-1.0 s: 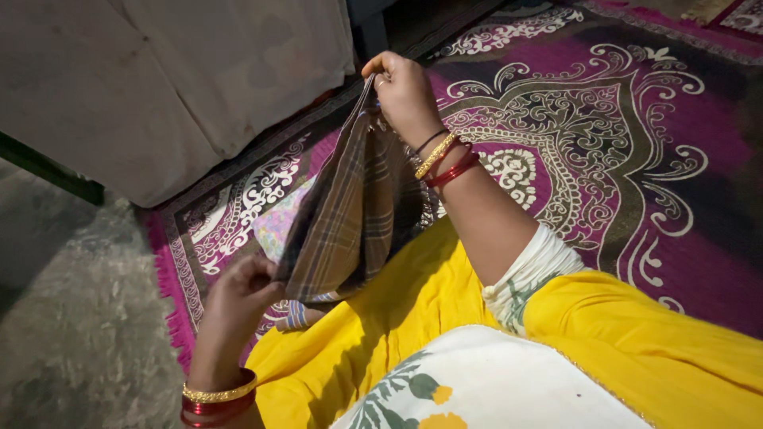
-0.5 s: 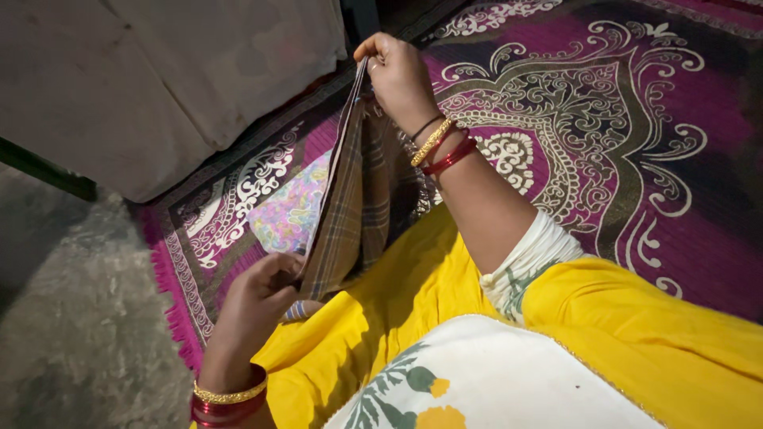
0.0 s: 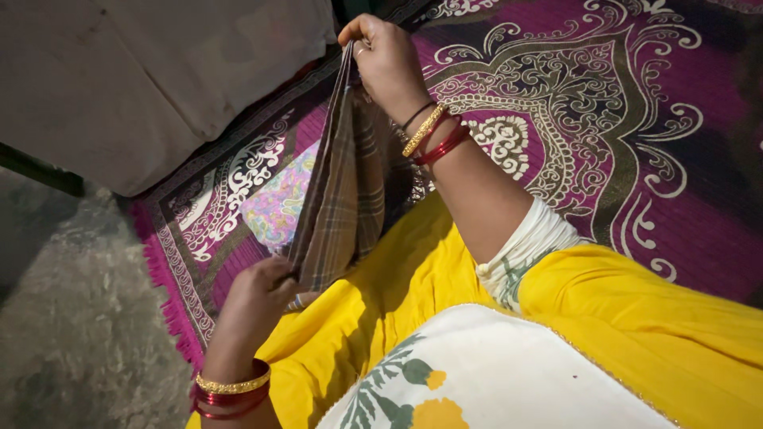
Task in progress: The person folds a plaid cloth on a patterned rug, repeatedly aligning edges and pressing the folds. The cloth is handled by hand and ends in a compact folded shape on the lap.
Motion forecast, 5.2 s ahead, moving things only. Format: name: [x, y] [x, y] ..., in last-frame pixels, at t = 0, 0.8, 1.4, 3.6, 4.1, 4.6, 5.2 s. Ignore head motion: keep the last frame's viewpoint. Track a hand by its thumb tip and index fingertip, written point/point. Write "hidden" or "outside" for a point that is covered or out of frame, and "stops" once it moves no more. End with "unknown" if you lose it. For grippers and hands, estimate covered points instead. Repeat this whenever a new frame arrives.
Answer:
brown plaid cloth: [341, 191] [317, 194] [317, 199] [249, 179] [261, 186] [284, 202] [296, 249]
left hand: [295, 280]/[297, 276] [216, 270]/[211, 262] [226, 271]/[227, 266] [94, 191]/[98, 173] [96, 192]/[102, 175] [128, 233]/[115, 212] [233, 190]/[221, 179]

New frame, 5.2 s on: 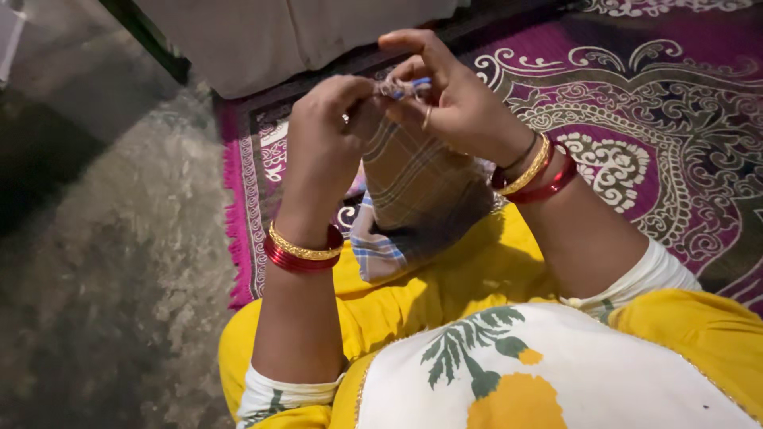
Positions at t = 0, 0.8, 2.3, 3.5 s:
brown plaid cloth: [415, 185] [309, 117] [365, 193] [367, 195]
left hand: [380, 103]/[373, 88] [139, 67]/[124, 50] [381, 192]/[378, 171] [383, 194]/[380, 175]
right hand: [395, 113]/[380, 62] [497, 73]/[488, 66] [486, 99]/[481, 104] [465, 147]/[466, 144]

